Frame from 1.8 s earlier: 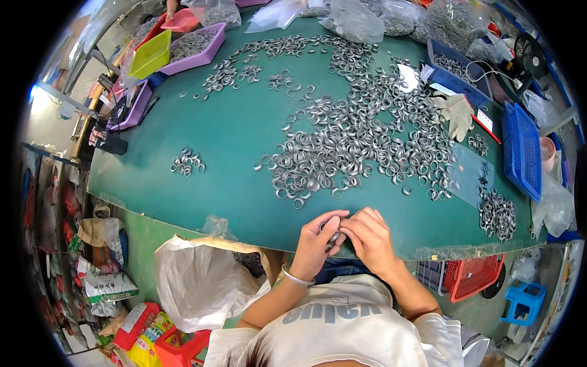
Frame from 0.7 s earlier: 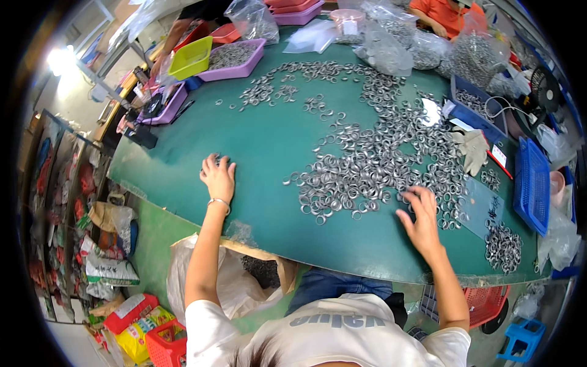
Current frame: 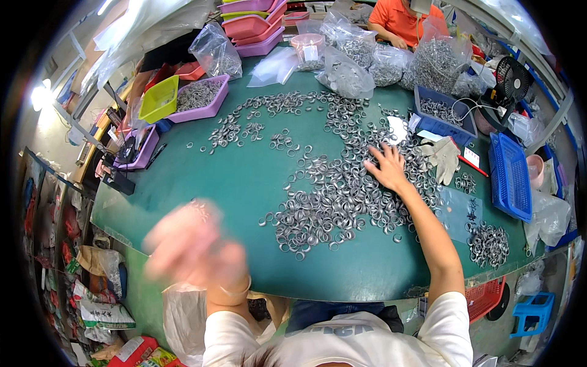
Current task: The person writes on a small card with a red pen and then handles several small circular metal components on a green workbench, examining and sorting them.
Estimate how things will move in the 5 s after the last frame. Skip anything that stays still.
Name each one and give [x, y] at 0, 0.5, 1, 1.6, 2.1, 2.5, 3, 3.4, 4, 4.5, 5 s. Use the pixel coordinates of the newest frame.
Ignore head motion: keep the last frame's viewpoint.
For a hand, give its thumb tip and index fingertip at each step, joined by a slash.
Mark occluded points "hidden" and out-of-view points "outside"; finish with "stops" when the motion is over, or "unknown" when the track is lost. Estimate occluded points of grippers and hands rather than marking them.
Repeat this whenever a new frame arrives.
large pile of metal rings: [335, 195] [330, 201] [330, 214] [328, 222] stops
handful of metal rings: hidden hidden hidden hidden [349, 284] [351, 283] [353, 282] [355, 280] [346, 281] [359, 286] [366, 289]
silver metal ring: hidden hidden hidden [371, 276] [349, 283] hidden hidden hidden hidden hidden hidden
silver metal ring: hidden hidden hidden hidden [384, 241] [380, 262] [364, 279] hidden hidden hidden hidden
silver metal ring: hidden hidden hidden hidden hidden hidden [377, 260] [377, 260] [377, 265] [374, 279] [374, 283]
left hand: [209, 251]/[213, 243] [339, 233]/[339, 207] [322, 274]/[329, 250] [360, 296]/[358, 273] [353, 284]/[360, 273] [355, 284]/[362, 272] [357, 275]/[365, 275] [364, 282]/[370, 273] [359, 279]/[363, 269] [374, 288]/[378, 272] [369, 277]/[382, 275]
right hand: [365, 166]/[373, 148] [353, 225]/[355, 199] [359, 251]/[354, 240] [374, 276]/[368, 277] [386, 245]/[388, 238] [386, 260]/[382, 261] [373, 283]/[374, 280] [379, 277]/[376, 276] [378, 269]/[380, 268] [379, 280]/[375, 280] [380, 288]/[379, 281]

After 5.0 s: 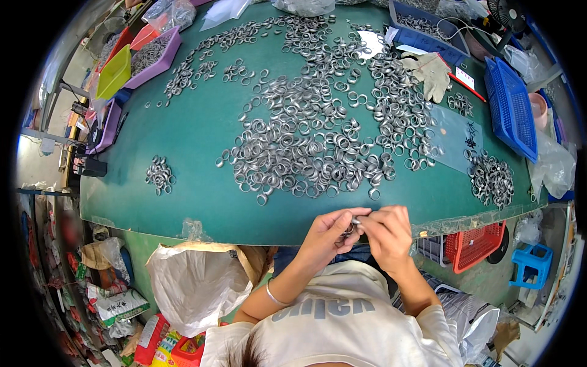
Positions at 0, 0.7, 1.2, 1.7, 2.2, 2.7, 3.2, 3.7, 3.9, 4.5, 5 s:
handful of metal rings: [347, 229] [341, 229] [343, 220] [346, 219] [341, 226] [345, 224] [344, 221] [346, 224] [348, 217] [346, 224] [346, 229]
silver metal ring: hidden hidden hidden hidden [387, 181] [385, 182] [366, 216] hidden hidden hidden hidden
silver metal ring: [374, 194] [374, 194] [374, 194] [374, 194] [374, 194] [374, 194] [374, 194] [374, 194] [371, 217] hidden hidden
silver metal ring: hidden hidden hidden hidden hidden hidden hidden hidden hidden [394, 179] [383, 200]
left hand: [349, 214]/[366, 211] [348, 223]/[356, 210] [345, 209]/[359, 202] [359, 214]/[364, 204] [343, 207]/[358, 205] [350, 211]/[359, 210] [364, 219]/[365, 205] [355, 211]/[359, 200] [364, 219]/[365, 204] [355, 212]/[362, 204] [357, 211]/[364, 204]
right hand: [364, 228]/[362, 219] [381, 196]/[383, 191] [385, 183]/[384, 176] [364, 220]/[363, 214] [385, 188]/[388, 183] [387, 191]/[385, 185] [375, 214]/[366, 218] [373, 205]/[378, 198] [375, 217]/[371, 217] [392, 182]/[397, 176] [390, 196]/[390, 194]

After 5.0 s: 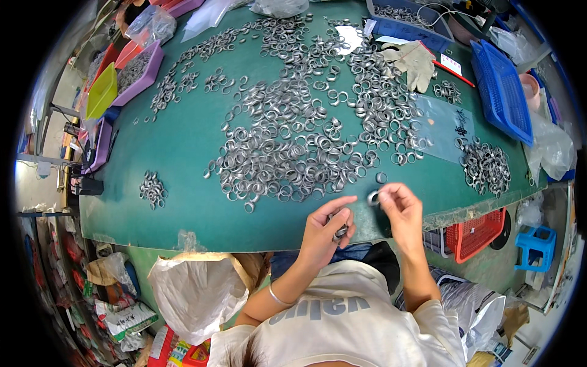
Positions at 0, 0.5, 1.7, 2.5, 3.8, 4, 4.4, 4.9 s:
handful of metal rings: [338, 229] [323, 218] [348, 225] [358, 219] [392, 212] [392, 213] [408, 219] [389, 226]
silver metal ring: hidden hidden [385, 176] hidden [418, 209] [419, 207] [431, 228] [418, 232]
left hand: [348, 211]/[355, 204] [331, 195]/[336, 185] [354, 210]/[361, 201] [376, 222]/[380, 204] [409, 189]/[410, 191] [409, 189]/[410, 187] [422, 230]/[427, 219] [409, 236]/[418, 219]
right hand: [382, 193]/[381, 191] [375, 186]/[381, 182] [381, 188]/[388, 181] unknown

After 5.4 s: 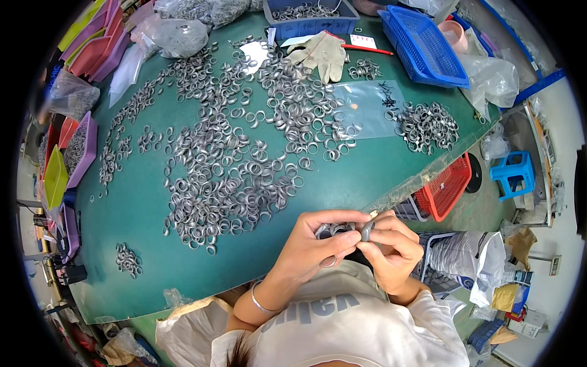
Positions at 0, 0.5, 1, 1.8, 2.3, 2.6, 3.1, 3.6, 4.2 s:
handful of metal rings: [334, 230] [332, 227] [295, 236] [133, 262] hidden hidden hidden hidden hidden
handful of metal rings: hidden hidden hidden hidden hidden hidden [256, 261] [272, 252] [279, 248]
silver metal ring: [367, 231] [365, 227] [295, 214] hidden hidden hidden hidden hidden hidden
silver metal ring: hidden hidden hidden [308, 169] [279, 253] hidden hidden hidden hidden
left hand: [355, 236]/[366, 217] [352, 228]/[363, 214] [298, 222]/[304, 217] [142, 255]/[138, 257] [260, 277]/[247, 253] [264, 258]/[271, 243] [266, 257]/[260, 237] [269, 251]/[280, 244] [273, 239]/[284, 237]
right hand: [353, 245]/[364, 233] [351, 240]/[363, 231] [316, 195]/[308, 181] [314, 174]/[308, 164] [281, 247]/[278, 248] [274, 213]/[267, 202] [281, 216]/[276, 211] [284, 196]/[281, 191] [290, 224]/[284, 217]

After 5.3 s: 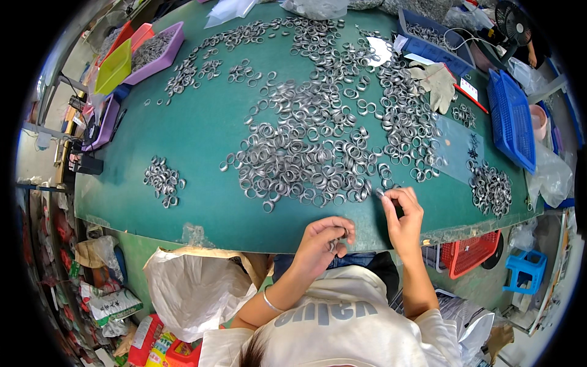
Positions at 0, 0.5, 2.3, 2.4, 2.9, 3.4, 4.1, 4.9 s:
handful of metal rings: [337, 239] [338, 240] [332, 229] [333, 229] [335, 239] [335, 234] [328, 229] [323, 225]
silver metal ring: hidden hidden hidden hidden [362, 198] [349, 227] hidden hidden
left hand: [343, 224]/[351, 221] [347, 223]/[355, 215] [346, 222]/[353, 211] [347, 223]/[354, 210] [344, 222]/[349, 218] [353, 232]/[356, 223] [345, 229]/[347, 221] [325, 205]/[335, 201]
right hand: [382, 201]/[382, 196] [380, 191]/[380, 190] [377, 204]/[369, 213] [378, 206]/[368, 215] [369, 204]/[371, 195] [359, 227]/[360, 229] [356, 223]/[350, 222] [355, 224]/[356, 223]

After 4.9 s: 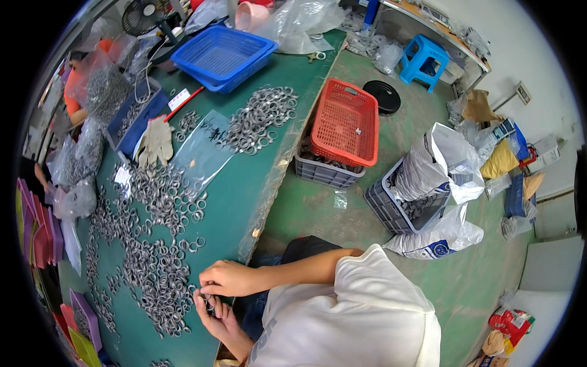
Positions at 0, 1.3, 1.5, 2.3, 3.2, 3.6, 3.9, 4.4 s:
handful of metal rings: [210, 306] [170, 366] outside hidden hidden hidden hidden hidden
silver metal ring: hidden hidden hidden hidden [197, 272] [202, 269] [210, 296] hidden
left hand: [194, 299]/[198, 288] [172, 361]/[167, 363] [177, 363]/[166, 366] [226, 304]/[217, 294] [211, 301]/[209, 288] [210, 303]/[208, 290] [211, 298]/[207, 287] [207, 298]/[203, 286]
right hand: [206, 292]/[211, 287] [199, 273]/[192, 271] [198, 270]/[192, 267] [215, 284]/[211, 281] [216, 289]/[214, 288] [207, 266]/[202, 263] [214, 295]/[218, 296] [205, 276]/[204, 273]

